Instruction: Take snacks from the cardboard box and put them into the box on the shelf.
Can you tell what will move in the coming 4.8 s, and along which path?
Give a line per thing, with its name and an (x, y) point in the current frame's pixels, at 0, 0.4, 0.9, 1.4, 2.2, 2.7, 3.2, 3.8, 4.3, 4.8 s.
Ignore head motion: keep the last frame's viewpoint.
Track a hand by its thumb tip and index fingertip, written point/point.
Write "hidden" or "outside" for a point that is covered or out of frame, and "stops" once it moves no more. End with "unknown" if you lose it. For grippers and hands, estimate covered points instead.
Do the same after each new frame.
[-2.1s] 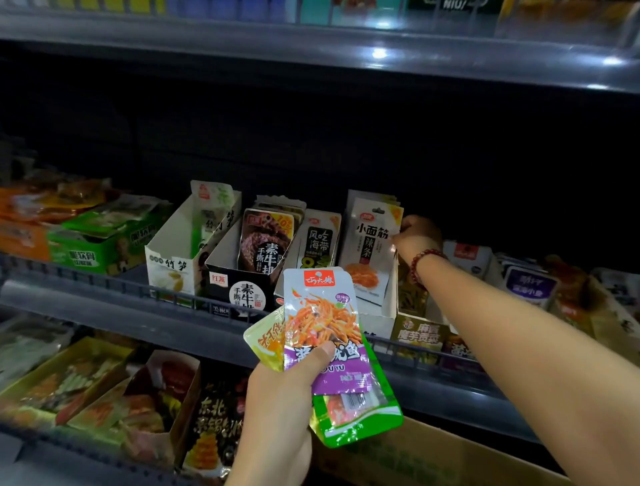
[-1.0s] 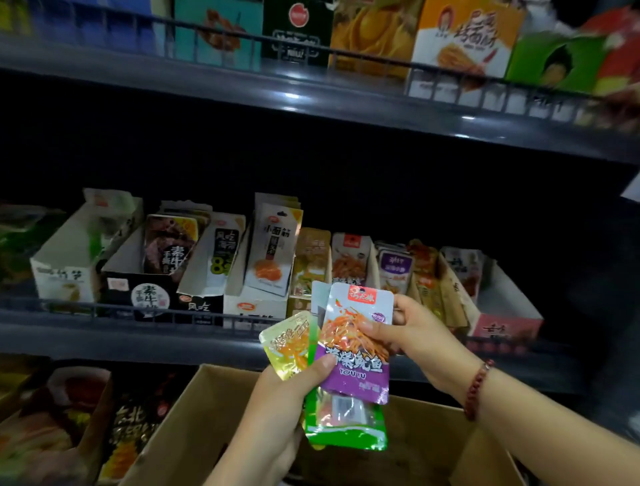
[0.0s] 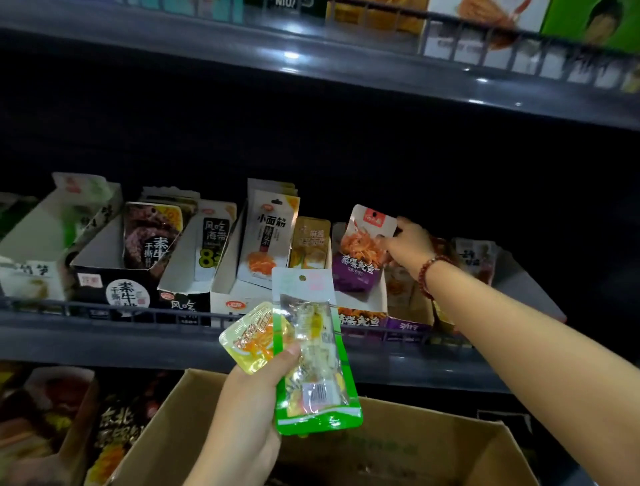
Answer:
purple squid snack packet: (362, 251) (353, 261) (351, 259) (353, 254) stops
green bamboo shoot packet: (312, 351) (307, 356) (303, 353) (304, 348) (203, 311) (136, 298) (79, 183) (77, 215) (70, 213) (70, 213)
gold fish snack packet: (251, 341) (246, 345) (243, 345) (241, 343) (164, 324) (57, 308) outside (3, 282) (46, 275) (228, 300)
left hand: (304, 349)/(303, 335) (298, 354)/(296, 344) (294, 356)/(293, 343) (293, 353)/(292, 338) (182, 299)/(200, 288) (108, 304)/(117, 283) outside (16, 272)/(21, 258) (63, 266)/(67, 257) (225, 305)/(228, 294)
right hand: (375, 234)/(380, 222) (359, 238)/(366, 229) (356, 238)/(359, 219) (325, 300)/(321, 302) (194, 267)/(196, 291) (133, 255)/(159, 236) (100, 158)/(112, 164) (93, 207)/(106, 206) (103, 217)/(100, 220) (257, 270)/(254, 273)

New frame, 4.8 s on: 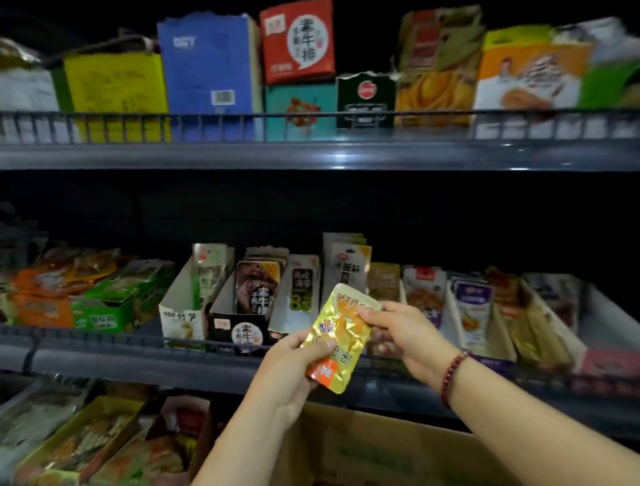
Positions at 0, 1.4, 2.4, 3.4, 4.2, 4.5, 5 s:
gold fish snack packet: (340, 338) (520, 334) (514, 320) (521, 316) stops
left hand: (335, 341)/(334, 333) (529, 311)/(525, 299) (509, 306)/(525, 275) (563, 360)/(553, 341) outside outside outside
right hand: (355, 313)/(352, 316) (553, 419)/(555, 367) (555, 416)/(561, 365) (583, 424)/(569, 378) outside/(604, 456) stops

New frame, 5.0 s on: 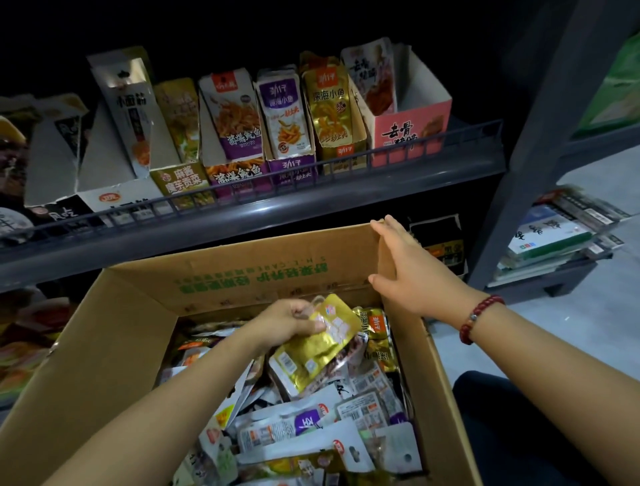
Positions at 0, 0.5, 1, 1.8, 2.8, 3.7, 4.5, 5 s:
yellow konjac snack packet: (315, 346) (311, 402) (292, 351) (253, 287) (294, 244) (265, 238) (165, 83) (198, 129)
black vegetarian steak packet: (340, 363) (255, 438) (286, 411) (293, 313) (237, 276) (218, 265) (103, 229) (91, 229)
white spicy gluten packet: hidden hidden (346, 348) (294, 248) (272, 349) (260, 335) (136, 296) (127, 291)
left hand: (325, 329)/(315, 328) (331, 383)/(309, 370) (307, 324)/(289, 322) (239, 260)/(226, 257) (249, 266)/(246, 251) (237, 246)/(228, 234) (98, 216)/(89, 212) (88, 215)/(76, 209)
right hand: (367, 275)/(371, 215) (366, 273)/(371, 213) (363, 272)/(367, 211) (262, 281)/(282, 241) (285, 248)/(292, 230) (253, 235)/(268, 169) (158, 64)/(165, 61) (191, 121)/(201, 98)

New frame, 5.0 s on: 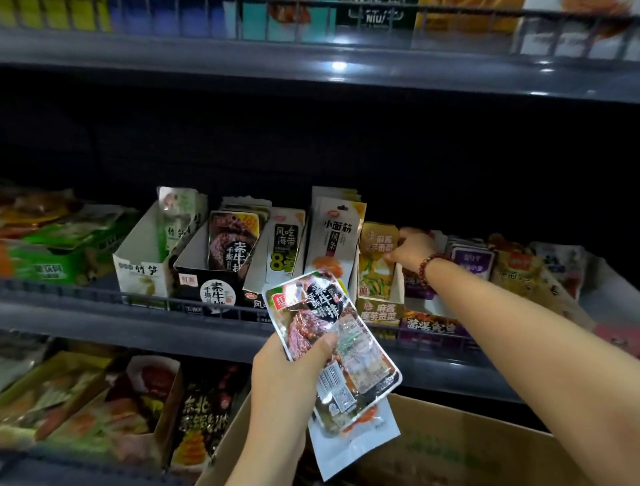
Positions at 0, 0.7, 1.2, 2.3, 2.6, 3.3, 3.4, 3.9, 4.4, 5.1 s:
black vegetarian steak packet: (332, 350) (363, 359) (435, 332) (319, 320) (283, 258) (229, 241) (229, 248) (233, 242) stops
white spicy gluten packet: (352, 438) (369, 452) (362, 374) (273, 361) (224, 332) (193, 335) (194, 334) (210, 332) (314, 373) (459, 297)
left hand: (332, 335)/(329, 327) (366, 350)/(350, 337) (353, 350)/(362, 341) (286, 315)/(289, 300) (219, 306)/(222, 296) (187, 309)/(189, 298) (189, 310)/(191, 298) (205, 308)/(206, 298) (305, 346)/(311, 332) (419, 265)/(419, 270)
right hand: (381, 256)/(392, 240) (375, 284)/(376, 299) (443, 324)/(447, 317) (319, 277)/(327, 255) (290, 227)/(294, 220) (244, 220)/(253, 213) (247, 232)/(254, 224) (251, 232)/(253, 235) (338, 329)/(332, 335) (519, 363)/(513, 330)

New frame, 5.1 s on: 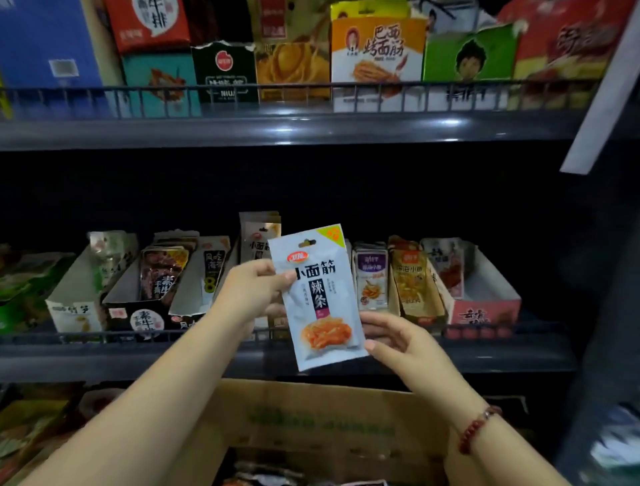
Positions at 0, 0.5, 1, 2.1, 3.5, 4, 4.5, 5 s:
white spicy gluten packet: (318, 297) (249, 217) (255, 262) stops
pink and white meat snack packets: hidden hidden hidden outside outside outside (388, 444) (360, 434)
left hand: (291, 275)/(293, 279) (227, 204)/(231, 197) (248, 247)/(242, 236) (327, 429)/(337, 422) outside outside (373, 461)/(360, 443) (339, 450)/(336, 432)
right hand: (362, 340)/(353, 315) (276, 255)/(272, 243) (263, 311)/(255, 294) (382, 473)/(370, 454) outside/(443, 425) outside/(445, 425) (439, 474)/(443, 411) (393, 442)/(397, 404)

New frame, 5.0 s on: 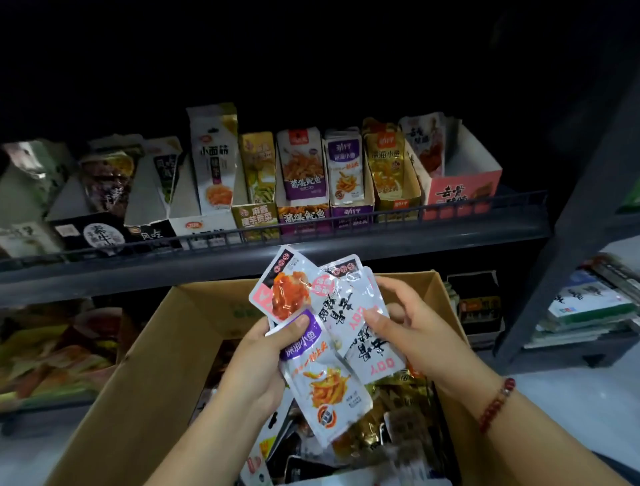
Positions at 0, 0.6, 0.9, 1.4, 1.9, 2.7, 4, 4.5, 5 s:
purple and white fish packet: (320, 376) (299, 351) (298, 348) (274, 335) (269, 341) (263, 342) (283, 343) (272, 333) (236, 301)
pink and white meat snack packets: (328, 306) (362, 289) (355, 295) (342, 319) (359, 343) (354, 340) (344, 325) (334, 316) (305, 271)
left hand: (311, 324)/(311, 312) (280, 308)/(285, 312) (274, 306)/(298, 313) (302, 327)/(307, 308) (301, 331)/(307, 316) (304, 340)/(304, 320) (315, 337)/(313, 316) (304, 324)/(303, 305) (278, 286)/(271, 270)
right hand: (361, 309)/(366, 277) (397, 290)/(399, 271) (390, 305)/(380, 284) (384, 310)/(375, 304) (395, 321)/(380, 288) (384, 310)/(368, 296) (371, 304)/(370, 262) (354, 274)/(362, 244) (321, 262)/(326, 250)

